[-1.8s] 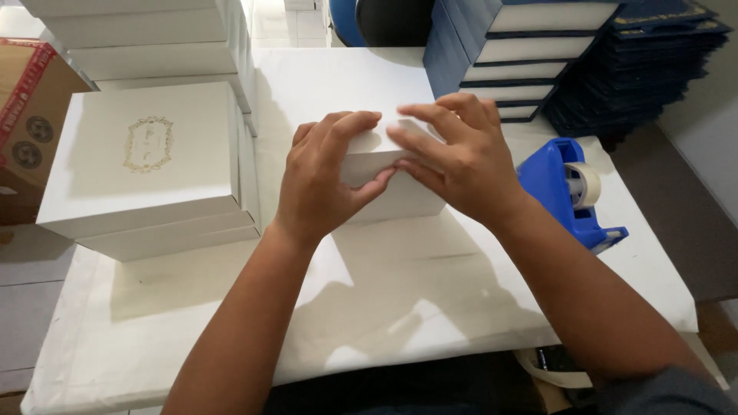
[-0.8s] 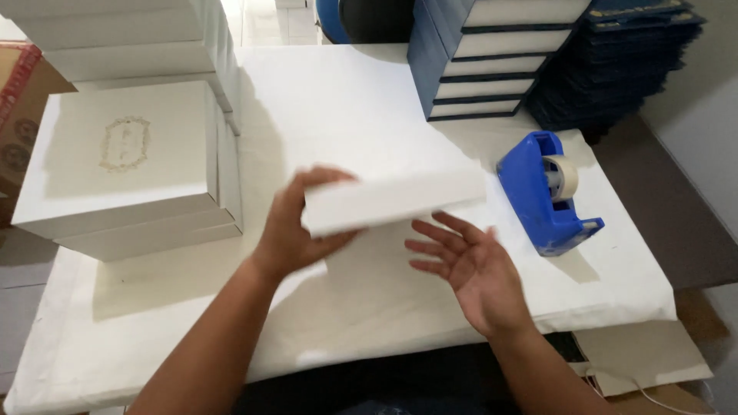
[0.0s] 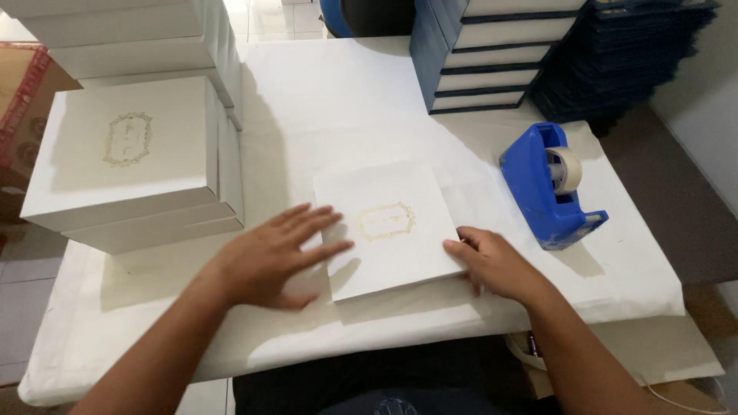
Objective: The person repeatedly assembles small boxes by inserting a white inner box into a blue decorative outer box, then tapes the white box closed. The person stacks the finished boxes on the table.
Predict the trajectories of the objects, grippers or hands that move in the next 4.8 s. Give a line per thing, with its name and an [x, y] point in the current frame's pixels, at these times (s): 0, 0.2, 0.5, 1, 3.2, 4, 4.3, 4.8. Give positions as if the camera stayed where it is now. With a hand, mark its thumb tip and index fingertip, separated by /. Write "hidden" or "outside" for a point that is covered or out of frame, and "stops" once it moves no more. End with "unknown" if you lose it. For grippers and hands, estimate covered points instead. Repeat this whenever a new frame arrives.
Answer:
navy gift bag with gold floral border: hidden hidden hidden hidden hidden [314, 30] [332, 76] [356, 85]
left hand: [317, 298]/[352, 245] [304, 238]/[298, 179] [320, 197]/[309, 175] [339, 164]/[349, 150] [322, 158]/[333, 138] [313, 79]/[298, 73] [304, 112]/[266, 88] [321, 114]/[260, 83]
right hand: [447, 240]/[453, 254] [457, 203]/[459, 187] [456, 195]/[438, 174] [506, 137]/[518, 105] unknown

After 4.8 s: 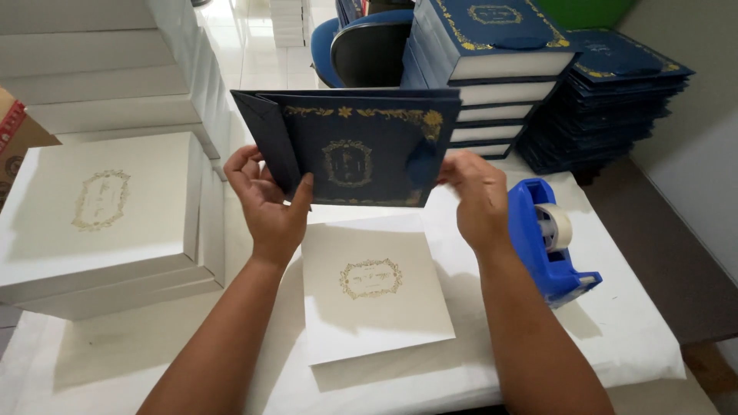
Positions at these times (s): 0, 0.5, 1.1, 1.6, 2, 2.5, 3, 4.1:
navy gift bag with gold floral border: [349, 152] [373, 176] [369, 170] [424, 209] [438, 215] [441, 214] [437, 198] [367, 172]
left hand: [313, 178]/[251, 150] [315, 185]/[256, 150] [312, 176]/[262, 138] [350, 200]/[340, 155] [336, 206]/[352, 160] [341, 193]/[360, 161] [330, 178]/[348, 150] [284, 161]/[313, 176]
right hand: [464, 159]/[428, 169] [425, 180]/[421, 188] [429, 183]/[426, 204] [427, 176]/[417, 188] [428, 202]/[416, 207] [444, 208]/[425, 208] [457, 172]/[415, 173] [372, 319]/[386, 236]

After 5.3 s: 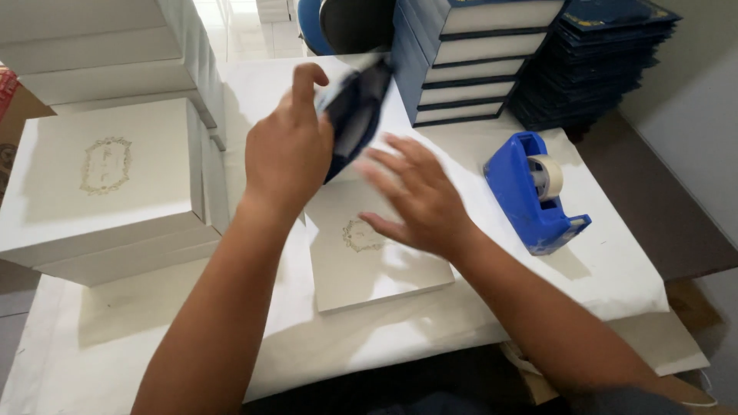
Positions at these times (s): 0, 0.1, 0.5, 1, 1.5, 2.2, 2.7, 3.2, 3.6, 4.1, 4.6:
white box with gold emblem: [375, 240] [375, 240] [377, 237] [368, 234] [380, 221] [445, 277] [456, 242] [451, 222] [448, 197] [440, 181] [441, 182]
navy gift bag with gold floral border: [349, 118] [326, 77] [356, 119] [342, 93] [350, 93] [372, 115] [363, 126] [360, 136] [347, 122] stops
left hand: [318, 122]/[324, 93] [310, 129]/[332, 113] [324, 161]/[331, 162] [312, 164]/[319, 136] [314, 159]/[322, 135] [333, 170]/[365, 156] [345, 186]/[390, 161] [361, 201]/[397, 158] [348, 189]/[371, 147] [335, 189]/[349, 186] [331, 198]/[338, 200]
right hand: [361, 214]/[366, 169] [391, 222]/[416, 177] [415, 280]/[439, 250] [427, 283]/[435, 247] [389, 258]/[413, 238] [515, 281]/[502, 240] [520, 254]/[518, 229] [506, 223]/[505, 215] [497, 188]/[496, 181] [481, 169]/[475, 168] [483, 169]/[475, 169]

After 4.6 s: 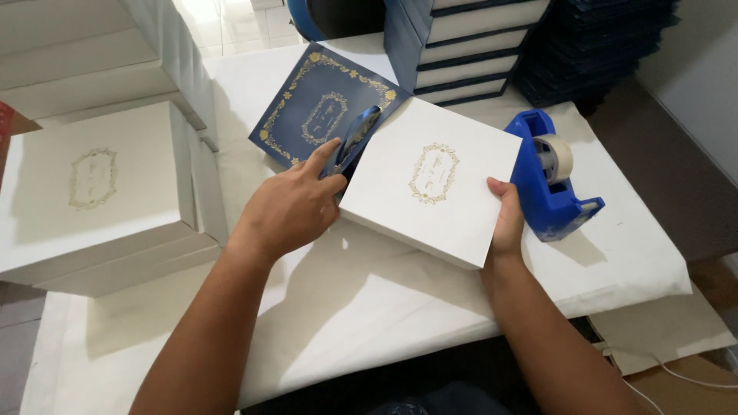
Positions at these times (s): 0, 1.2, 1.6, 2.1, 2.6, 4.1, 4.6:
white box with gold emblem: [434, 178] [432, 182] [430, 182] [444, 171] [432, 198] [432, 218] [434, 226]
navy gift bag with gold floral border: [326, 115] [312, 131] [302, 136] [302, 158] [294, 156] [285, 138] [291, 146]
left hand: [319, 200]/[328, 201] [324, 213]/[333, 213] [324, 219]/[333, 222] [330, 214]/[336, 212] [334, 224]/[320, 210] [314, 215]/[317, 213] [321, 224]/[315, 220]
right hand: [476, 162]/[470, 161] [473, 168]/[469, 170] [476, 170]/[478, 176] [487, 161]/[480, 162] [478, 189]/[480, 191] [474, 195]/[463, 194] [482, 205]/[471, 193]

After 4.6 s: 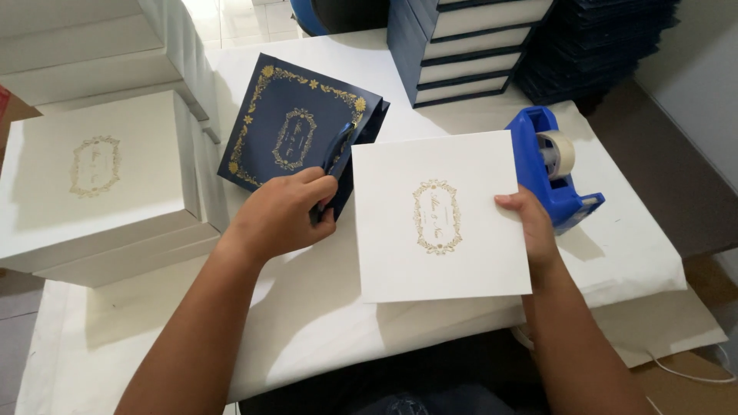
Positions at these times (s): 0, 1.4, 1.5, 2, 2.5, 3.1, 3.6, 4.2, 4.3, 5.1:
white box with gold emblem: [438, 217] [413, 181] [413, 179] [429, 175] [453, 181] [465, 183] [459, 180] [452, 188] [453, 200] [364, 231]
navy gift bag with gold floral border: [297, 136] [296, 134] [295, 133] [296, 132] [299, 136] [301, 141] [302, 142] [307, 144] [303, 144] [303, 170]
left hand: [326, 215]/[319, 210] [315, 213]/[323, 210] [310, 213]/[320, 213] [316, 213]/[317, 216] [311, 208]/[322, 203] [308, 216]/[328, 213] [312, 207]/[316, 216] [325, 198]/[325, 190] [326, 198]/[321, 181] [370, 249]/[367, 245]
right hand: [487, 196]/[475, 185] [460, 161]/[459, 166] [457, 159]/[456, 163] [461, 160]/[460, 162] [465, 158]/[463, 161] [465, 155]/[458, 158] [470, 157]/[461, 161] [479, 169]/[474, 175] [486, 181]/[481, 185] [383, 166]/[386, 197]

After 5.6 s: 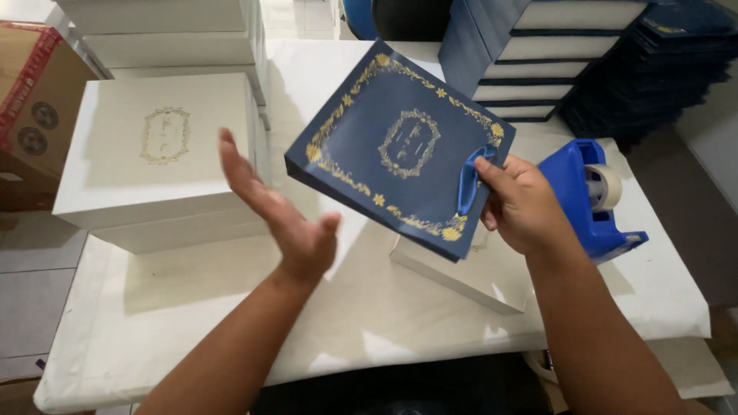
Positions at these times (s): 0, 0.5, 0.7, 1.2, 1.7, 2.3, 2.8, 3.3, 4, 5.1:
navy gift bag with gold floral border: [404, 148] [392, 158] [392, 157] [422, 201] [430, 179] [395, 197] [387, 156] [393, 157] [408, 206] [419, 203]
left hand: [351, 226]/[238, 149] [338, 173]/[297, 153] [335, 177]/[304, 157] [384, 209]/[335, 157] [365, 188]/[336, 151] [284, 217]/[306, 173] [304, 177]/[332, 158] [306, 176]/[333, 155] [309, 167]/[337, 142] [318, 161]/[350, 144]
right hand: [477, 161]/[473, 180] [450, 236]/[444, 243] [429, 236]/[430, 245] [427, 245]/[428, 250] [415, 236]/[414, 241] [342, 258]/[341, 260] [416, 265]/[406, 261] [532, 205]/[496, 175] [532, 205]/[492, 203] [559, 176]/[515, 174]

